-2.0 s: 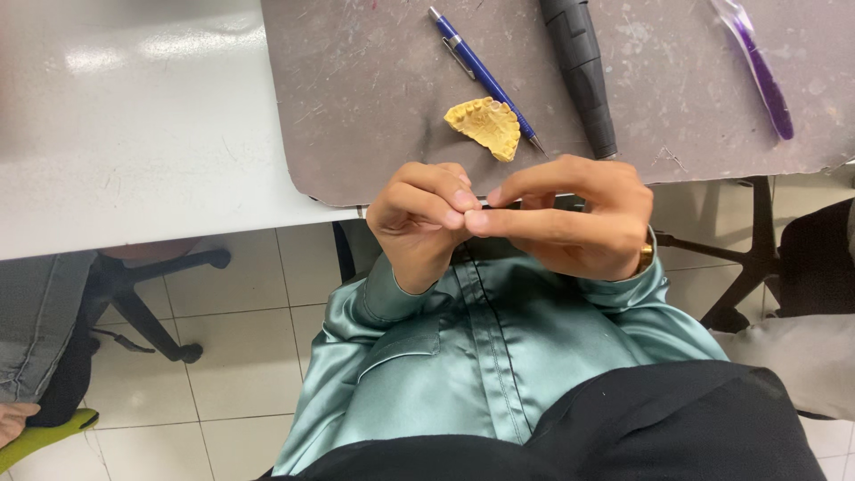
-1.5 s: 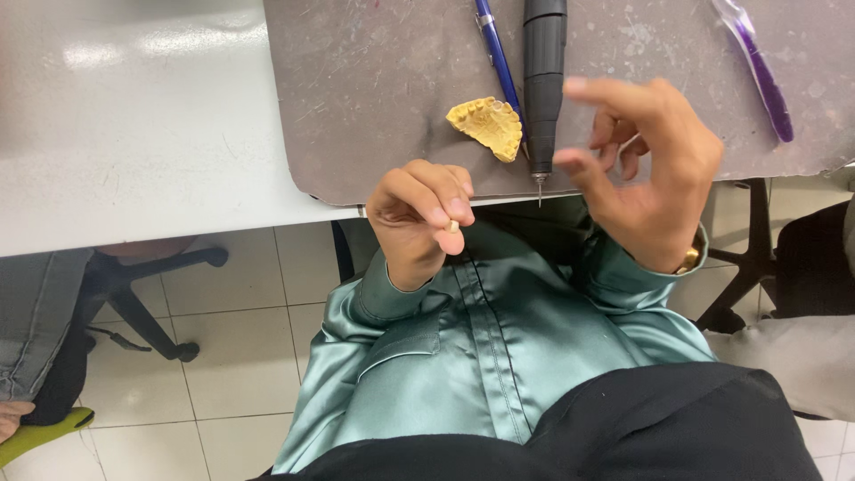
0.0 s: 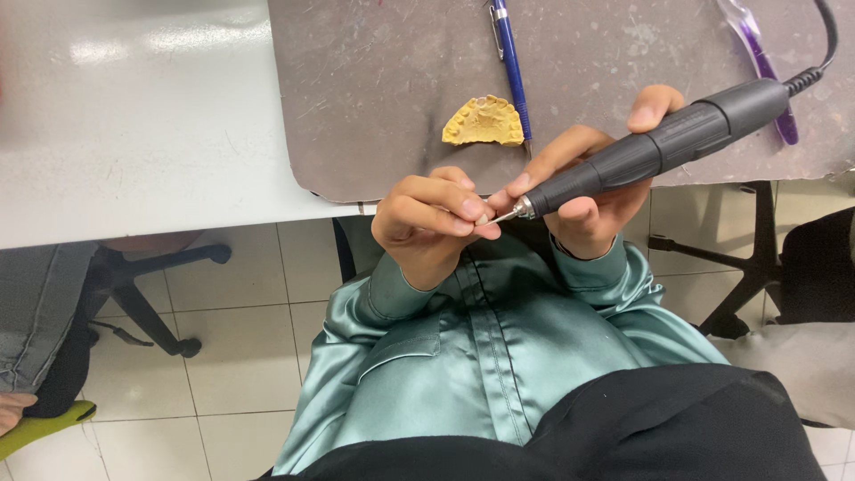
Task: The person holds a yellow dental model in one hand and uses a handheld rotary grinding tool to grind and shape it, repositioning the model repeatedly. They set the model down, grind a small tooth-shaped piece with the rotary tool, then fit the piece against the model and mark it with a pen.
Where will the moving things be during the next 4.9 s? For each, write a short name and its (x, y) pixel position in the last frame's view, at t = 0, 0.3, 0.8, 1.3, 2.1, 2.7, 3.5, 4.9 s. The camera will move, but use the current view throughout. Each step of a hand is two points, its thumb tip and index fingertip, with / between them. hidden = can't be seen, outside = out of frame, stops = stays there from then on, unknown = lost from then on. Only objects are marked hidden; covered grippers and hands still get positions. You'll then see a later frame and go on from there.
black rotary grinding tool: (657, 150) (663, 155) (667, 158) (669, 161) (667, 158) (668, 164) (669, 169) (599, 43)
left hand: (493, 226)/(457, 225) (497, 233)/(451, 226) (500, 228)/(451, 219) (500, 229)/(447, 219) (502, 230)/(451, 223) (501, 236)/(451, 226) (502, 234)/(457, 222) (494, 230)/(444, 201)
right hand: (576, 201)/(628, 129) (584, 205)/(629, 131) (586, 204)/(639, 135) (583, 206)/(641, 136) (584, 209)/(634, 137) (582, 213)/(635, 140) (583, 218)/(638, 145) (587, 88)/(628, 8)

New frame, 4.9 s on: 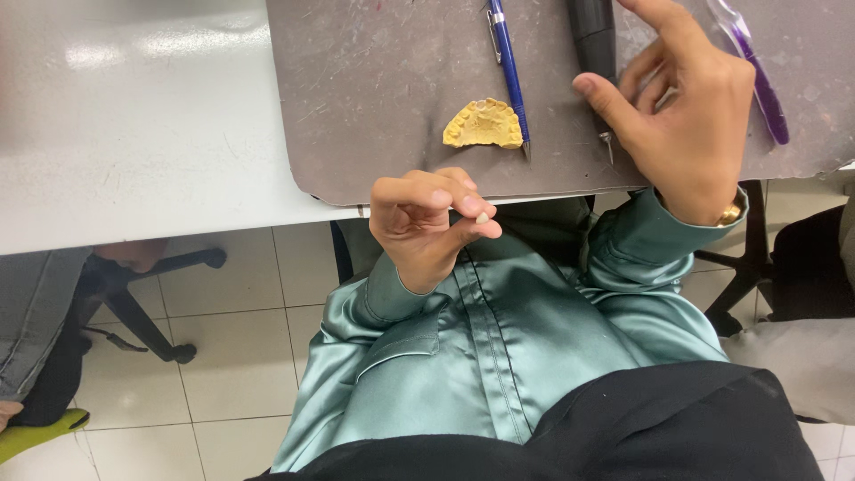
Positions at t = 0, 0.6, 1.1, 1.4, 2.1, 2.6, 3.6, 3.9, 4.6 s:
small white tooth piece: (482, 218) (501, 197) (506, 157) (484, 156) (505, 177) (486, 176) (479, 166) (476, 156) (481, 172)
yellow dental model: (482, 126) (482, 126) (482, 126) (464, 145) (484, 155) (474, 159) (461, 166) (461, 161) (473, 179)
left hand: (490, 225)/(440, 197) (488, 202)/(482, 183) (476, 153)/(459, 104) (478, 149)/(462, 118) (500, 197)/(462, 141) (499, 177)/(463, 143) (499, 182)/(441, 147) (483, 170)/(450, 130) (482, 191)/(454, 150)
right hand: (581, 82)/(622, 2) (514, 180)/(528, 156) (498, 156)/(520, 141) (489, 160)/(504, 145) (510, 168)/(521, 159) (498, 170)/(500, 157) (470, 200)/(485, 151) (479, 175)/(496, 133) (482, 191)/(499, 153)

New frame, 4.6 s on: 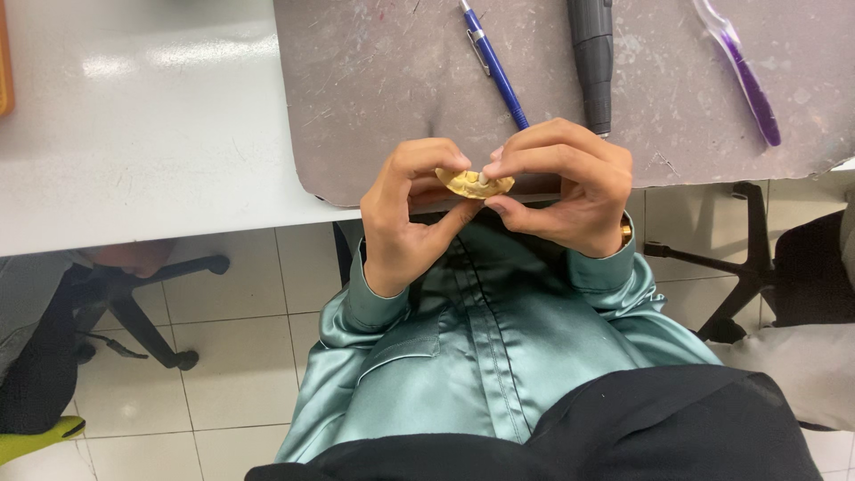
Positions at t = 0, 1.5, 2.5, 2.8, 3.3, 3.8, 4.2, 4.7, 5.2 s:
yellow dental model: (474, 184) (465, 168) (464, 173) (475, 166) (471, 167) (468, 169) (472, 170) (469, 176) (470, 183)
left hand: (483, 197)/(455, 157) (461, 180)/(452, 144) (453, 183)/(448, 148) (461, 178)/(457, 143) (456, 171)/(462, 146) (454, 169)/(463, 148) (453, 178)/(449, 147) stops
right hand: (483, 196)/(500, 159) (466, 181)/(483, 145) (459, 183)/(481, 154) (468, 181)/(490, 145) (487, 163)/(487, 139) (492, 156)/(490, 148) (477, 188)/(497, 132) (474, 189)/(483, 153) (471, 195)/(484, 163)

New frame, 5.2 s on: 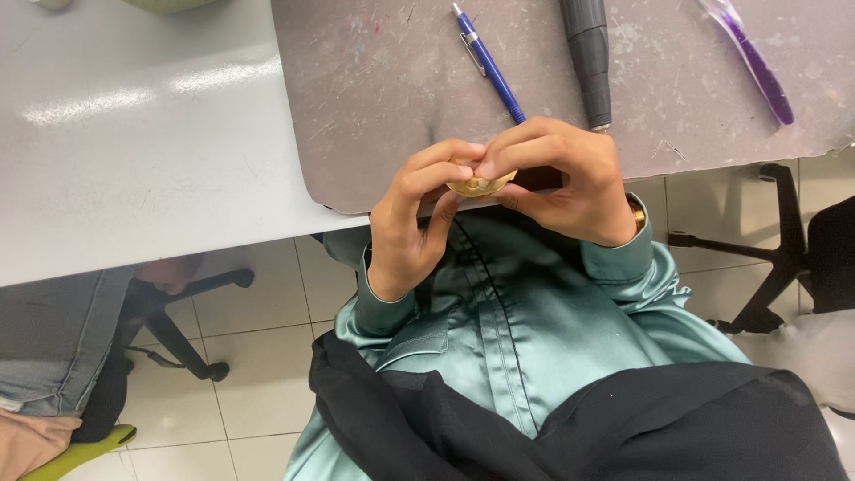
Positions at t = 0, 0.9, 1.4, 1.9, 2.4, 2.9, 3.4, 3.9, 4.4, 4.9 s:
small white tooth piece: hidden (485, 181) hidden hidden hidden (487, 190) (489, 193) (493, 198) (497, 204) (485, 200)
yellow dental model: (481, 184) (482, 185) (484, 192) (488, 192) (488, 192) (482, 193) (488, 199) (482, 194) (495, 206) (490, 179)
left hand: (461, 186)/(460, 165) (473, 192)/(466, 159) (479, 204)/(479, 174) (479, 201)/(486, 175) (478, 204)/(492, 175) (483, 212)/(498, 199) (483, 207)/(465, 180) (478, 209)/(500, 192) (491, 217)/(466, 187) (502, 224)/(472, 197)
right hand: (483, 196)/(493, 163) (486, 189)/(515, 145) (490, 198)/(509, 170) (489, 197)/(515, 162) (491, 210)/(518, 166) (495, 205)/(519, 165) (499, 211)/(521, 169) (496, 205)/(525, 167) (495, 207)/(512, 175) (501, 193)/(516, 157)

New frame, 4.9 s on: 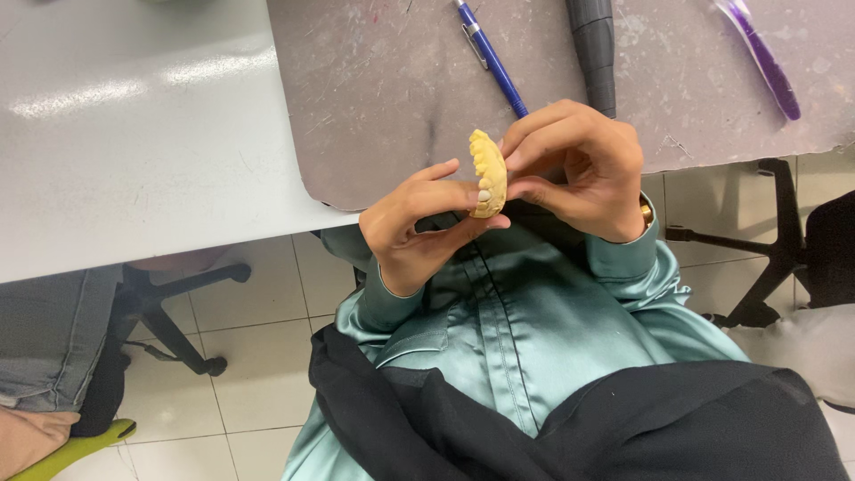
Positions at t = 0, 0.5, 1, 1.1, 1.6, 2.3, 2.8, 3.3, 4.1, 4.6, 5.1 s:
small white tooth piece: (484, 195) (477, 200) (484, 194) (486, 193) (486, 203) (490, 207) (492, 207) (480, 209) (482, 213) hidden hidden
yellow dental model: (489, 174) (470, 180) (472, 177) (477, 175) (482, 194) (485, 201) (489, 199) (498, 193) (512, 198) (512, 194) (509, 188)
left hand: (501, 219)/(471, 193) (500, 213)/(465, 193) (502, 203)/(477, 187) (501, 206)/(475, 191) (496, 214)/(462, 176) (494, 211)/(463, 180) (505, 217)/(463, 185) (489, 209)/(459, 176) (492, 212)/(466, 180) stops
right hand: (500, 188)/(516, 152) (500, 219)/(500, 155) (491, 210)/(494, 149) (493, 207)/(496, 146) (502, 211)/(496, 167) (507, 208)/(501, 167) (510, 201)/(499, 165) (502, 217)/(500, 165) (516, 235)/(508, 168) (514, 218)/(509, 162) (512, 184)/(506, 153)

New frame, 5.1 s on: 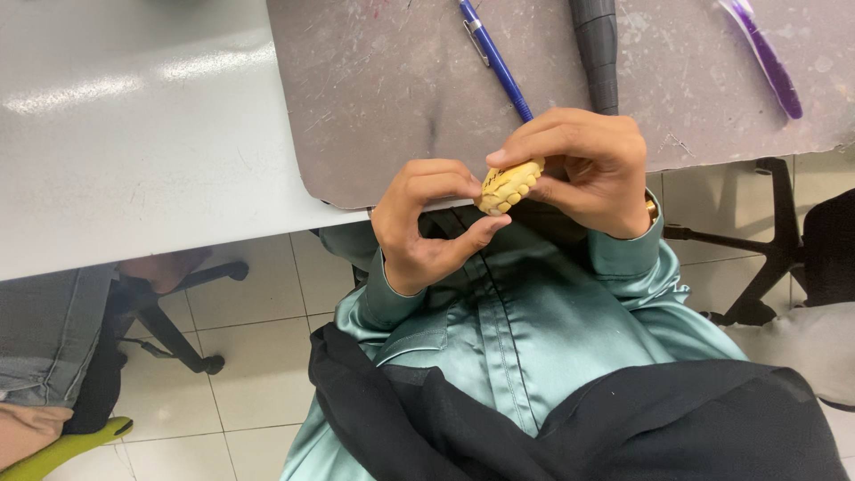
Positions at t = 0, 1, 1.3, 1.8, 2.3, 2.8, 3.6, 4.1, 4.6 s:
small white tooth piece: hidden (498, 209) (486, 209) (502, 181) (505, 178) (504, 178) (507, 178) (508, 191) (503, 187)
yellow dental model: (509, 186) (482, 191) (478, 201) (489, 189) (486, 192) (484, 195) (487, 193) (491, 196) (508, 189)
left hand: (507, 216)/(465, 182) (520, 223)/(468, 148) (516, 227)/(452, 165) (497, 213)/(458, 177) (504, 219)/(466, 185) (507, 220)/(469, 186) (507, 214)/(470, 186) (500, 211)/(466, 169) (480, 193)/(478, 155)
right hand: (512, 182)/(506, 150) (507, 188)/(498, 172) (532, 199)/(487, 187) (511, 183)/(495, 167) (507, 181)/(488, 166) (504, 178)/(483, 165) (505, 177)/(490, 167) (509, 195)/(500, 171) (514, 208)/(511, 170)

